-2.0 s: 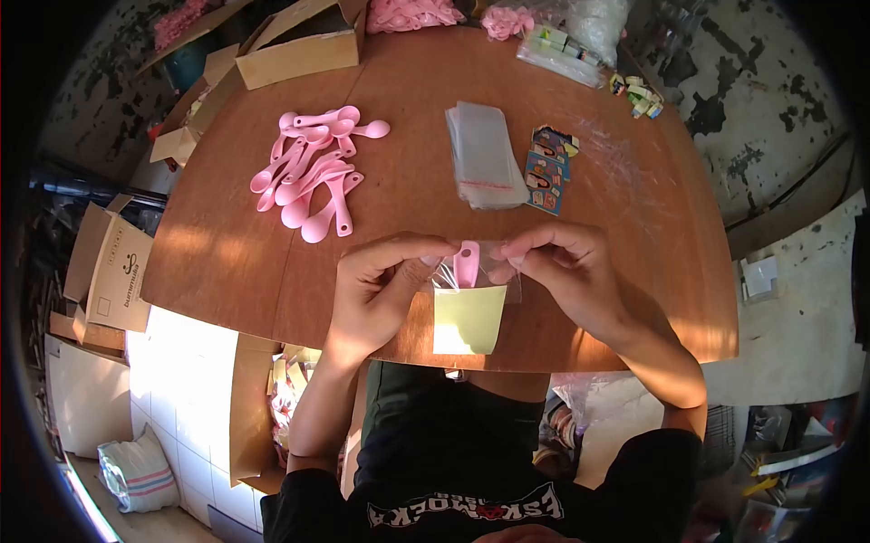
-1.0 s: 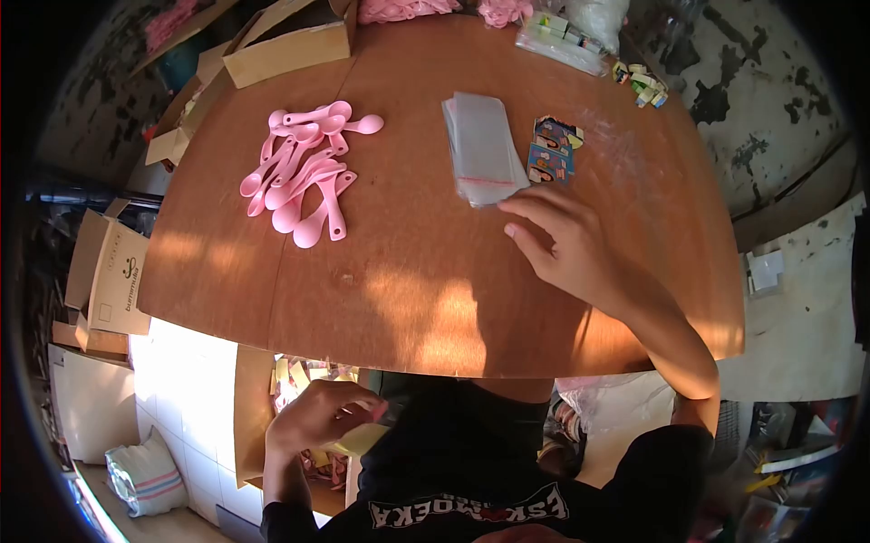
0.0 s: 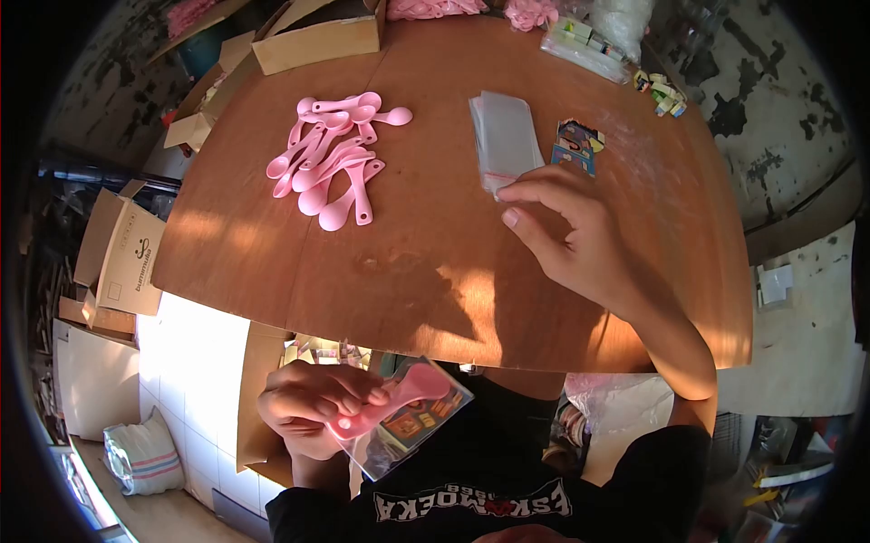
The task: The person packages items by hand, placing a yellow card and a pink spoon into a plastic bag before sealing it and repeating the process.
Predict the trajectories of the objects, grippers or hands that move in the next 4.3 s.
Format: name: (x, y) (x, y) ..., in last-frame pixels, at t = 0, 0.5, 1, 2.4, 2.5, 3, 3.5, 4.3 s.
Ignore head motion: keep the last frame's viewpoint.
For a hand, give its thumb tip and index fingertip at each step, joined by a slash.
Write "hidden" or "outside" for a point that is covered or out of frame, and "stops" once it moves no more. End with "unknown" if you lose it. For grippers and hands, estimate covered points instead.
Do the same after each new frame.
clear bag packed with pink spoon and card: (404, 417) (462, 298) (362, 433) hidden hidden hidden hidden hidden
clear plastic bag: (507, 141) (507, 141) (507, 141) (522, 143) (522, 149) (487, 150) (495, 193) (488, 198)
yellow card with blue printed face: (572, 160) (572, 160) (572, 160) (572, 160) (568, 180) (542, 282) (620, 212) (516, 168)
left hand: (364, 427)/(338, 409) (447, 366)/(428, 370) (337, 419)/(338, 419) (489, 171)/(506, 154) (497, 185)/(500, 181) (477, 132)/(488, 133) (510, 179)/(519, 181) (514, 181)/(522, 181)
right hand: (515, 217)/(508, 199) (529, 280)/(510, 256) (532, 217)/(527, 189) (513, 190)/(519, 192) (533, 177)/(538, 180) (554, 360)/(553, 287) (665, 226)/(674, 209) (565, 154)/(561, 145)

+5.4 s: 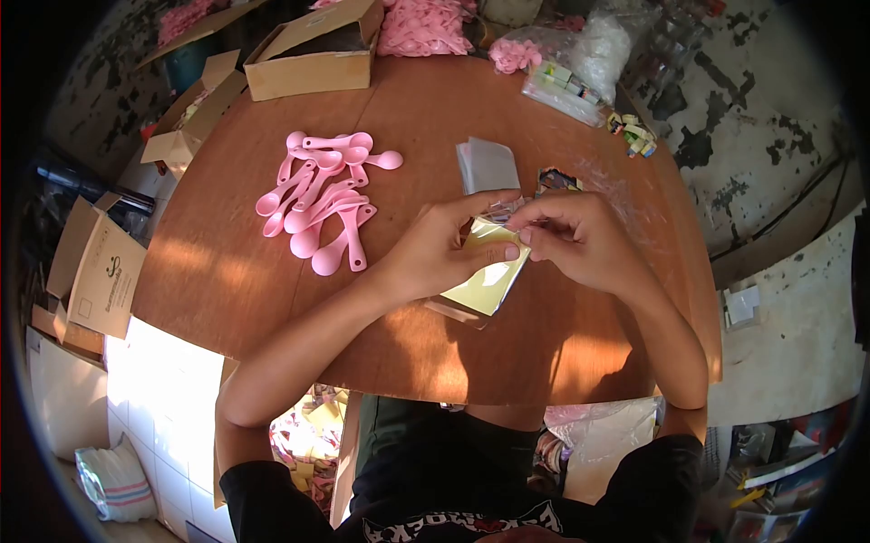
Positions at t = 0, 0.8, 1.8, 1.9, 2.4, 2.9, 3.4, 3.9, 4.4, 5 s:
clear plastic bag: (484, 269) (477, 325) (476, 275) (476, 277) (486, 293) (486, 293) (496, 287) (522, 275) (551, 271) (535, 321)
yellow card with blue printed face: (485, 273) (454, 337) (470, 285) (469, 289) (485, 301) (486, 300) (494, 296) (519, 289) (556, 298) (539, 338)
pink plastic spoon: (377, 160) (393, 166) (570, 200) (562, 219) (539, 253) (558, 239) (563, 238) (541, 233) (533, 268) (522, 311)
left hand: (510, 244)/(518, 200) (488, 338)/(514, 326) (498, 268)/(510, 232) (498, 271)/(512, 233) (509, 284)/(519, 247) (508, 281)/(514, 239) (510, 274)/(516, 232) (534, 262)/(530, 213) (540, 260)/(534, 206) (533, 289)/(545, 267)
right hand: (525, 237)/(512, 222) (399, 175)/(395, 163) (589, 193)/(601, 170) (582, 214)/(594, 192) (561, 242)/(564, 220) (580, 233)/(593, 212) (588, 231)/(601, 204) (573, 208)/(573, 197) (574, 244)/(566, 228) (579, 271)/(578, 267)

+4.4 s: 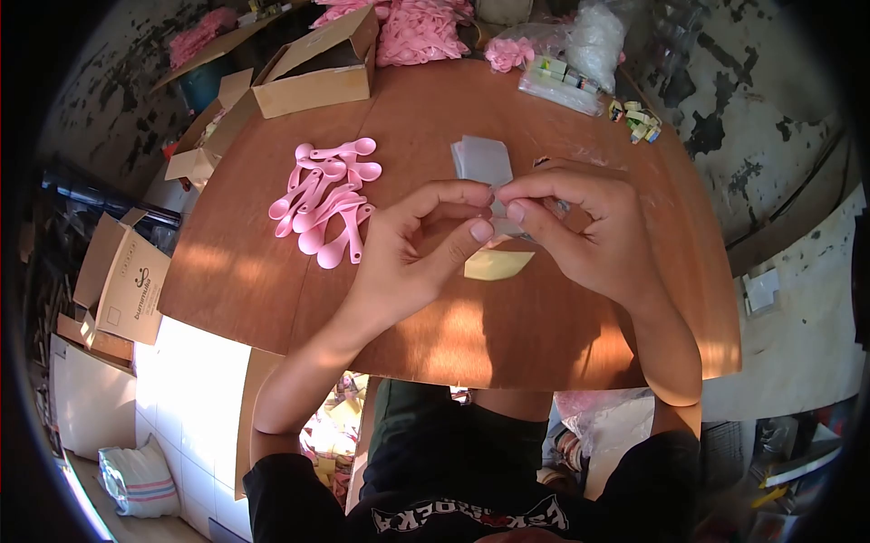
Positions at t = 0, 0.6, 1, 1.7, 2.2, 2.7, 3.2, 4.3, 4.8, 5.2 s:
clear plastic bag: (499, 242) (494, 293) (509, 277) (496, 258) (501, 276) (494, 286) (495, 290) (416, 446) hidden hidden
yellow card with blue printed face: (498, 263) (491, 306) (506, 303) (494, 275) (501, 287) (494, 294) (491, 295) (417, 450) hidden hidden
pink plastic spoon: (499, 245) (489, 286) (483, 270) (482, 242) (489, 238) (481, 243) (478, 250) hidden hidden hidden
left hand: (486, 231)/(482, 184) (491, 262)/(504, 241) (472, 239)/(486, 207) (471, 225)/(477, 183) (481, 235)/(493, 214) (464, 239)/(482, 222) (450, 248)/(472, 248) (397, 448)/(414, 434) (403, 464)/(420, 434) (468, 219)/(481, 208)
right hand: (516, 213)/(507, 199) (536, 243)/(530, 237) (698, 155)/(691, 151) (524, 249)/(514, 235) (534, 245)/(530, 230) (540, 250)/(527, 238) (540, 261)/(525, 254) (503, 309)/(493, 283) (488, 237)/(494, 201) (491, 241)/(497, 205)

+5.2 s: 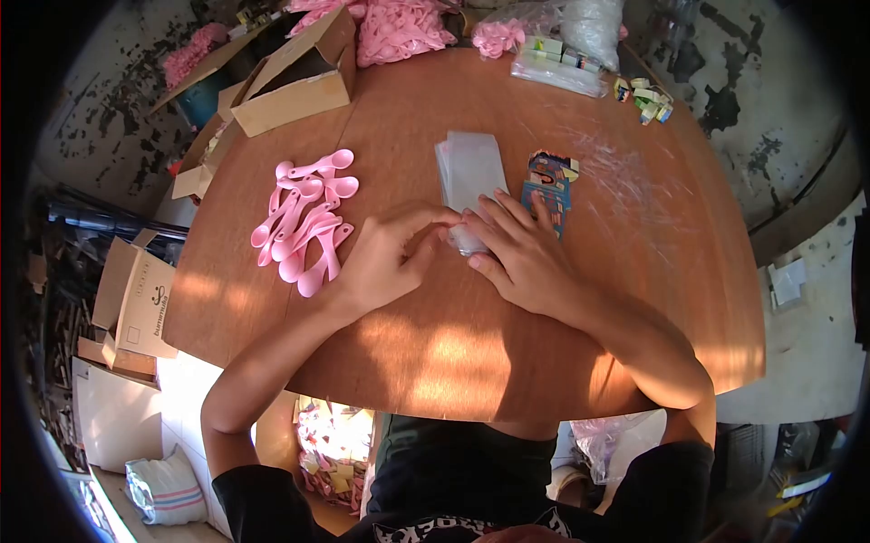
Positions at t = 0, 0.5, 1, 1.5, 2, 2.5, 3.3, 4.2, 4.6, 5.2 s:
clear plastic bag: (474, 187) (473, 188) (473, 193) (439, 207) (428, 203) (423, 266) (422, 295) (417, 291) (415, 314) (441, 305)
yellow card with blue printed face: (546, 208) (546, 208) (546, 208) (546, 208) (514, 352) (553, 234) (478, 254) (442, 288) (441, 320) (441, 322)
left hand: (441, 241)/(455, 227) (441, 238)/(454, 212) (443, 247)/(453, 206) (423, 237)/(445, 219) (423, 225)/(417, 216) (429, 226)/(449, 231) (452, 273)/(461, 273) (452, 268)/(462, 233) (457, 291)/(468, 241) (458, 320)/(490, 270)
right hand: (475, 259)/(481, 216) (496, 232)/(499, 184) (498, 239)/(497, 191) (479, 282)/(454, 251) (514, 422)/(515, 354) (563, 241)/(566, 224) (496, 237)/(499, 218) (464, 277)/(449, 250) (472, 293)/(457, 273) (385, 170)/(377, 158)

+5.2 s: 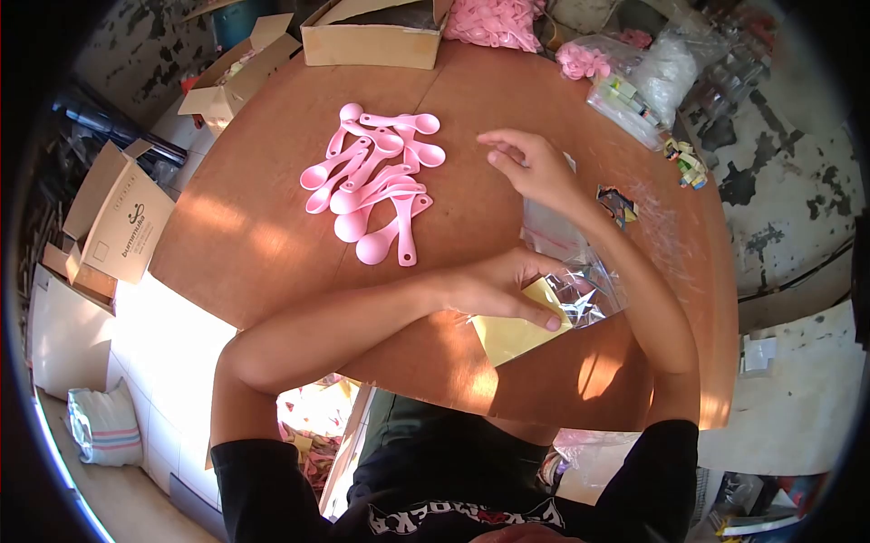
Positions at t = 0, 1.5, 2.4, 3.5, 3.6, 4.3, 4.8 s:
clear plastic bag: (546, 312) (540, 314) (558, 307) (559, 326) (558, 327) (553, 343) (568, 293)
yellow card with blue printed face: (519, 324) (540, 322) (554, 318) (546, 349) (546, 350) (541, 361) (560, 322)
pink plastic spoon: (400, 122) (609, 252) (607, 266) (555, 296) (554, 300) hidden hidden
left hand: (561, 330)/(590, 289) (578, 299)/(591, 266) (584, 285)/(595, 243) (578, 259)/(586, 256) (580, 263)/(588, 260) (569, 309)/(593, 283) (574, 268)/(582, 226)
right hand: (493, 157)/(483, 141) (616, 247)/(637, 209) (635, 250)/(647, 231) (623, 259)/(615, 243) (615, 265)/(611, 251) (621, 262)/(618, 263) (676, 220)/(671, 212)

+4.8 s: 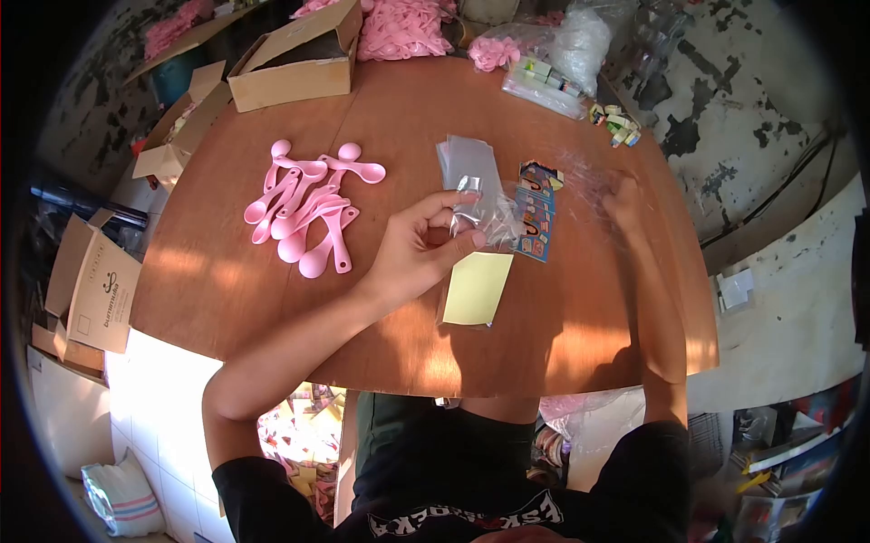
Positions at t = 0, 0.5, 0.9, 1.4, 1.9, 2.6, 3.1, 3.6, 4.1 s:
clear plastic bag: (481, 261) (482, 268) (489, 232) (485, 258) (496, 275) (498, 282) (491, 286) (489, 278) hidden
yellow card with blue printed face: (477, 288) (481, 283) (488, 246) (485, 277) (496, 284) (495, 287) (489, 290) (488, 280) hidden
pink plastic spoon: hidden (463, 253) (471, 218) (471, 230) (485, 242) (483, 249) (478, 243) (473, 238) hidden
left hand: (480, 236)/(481, 197) (454, 217)/(463, 182) (474, 242)/(473, 180) (478, 236)/(485, 221) (479, 233)/(489, 228) (469, 243)/(489, 239) (464, 245)/(484, 244) (482, 260)/(490, 229) (410, 484)/(444, 472)
right hand: (600, 175)/(595, 169) (495, 233)/(483, 223) (505, 202)/(505, 193) (521, 234)/(512, 224) (527, 243)/(521, 236) (527, 253)/(519, 251) (526, 256)/(515, 253) (512, 265)/(515, 245) (525, 250)/(525, 232)

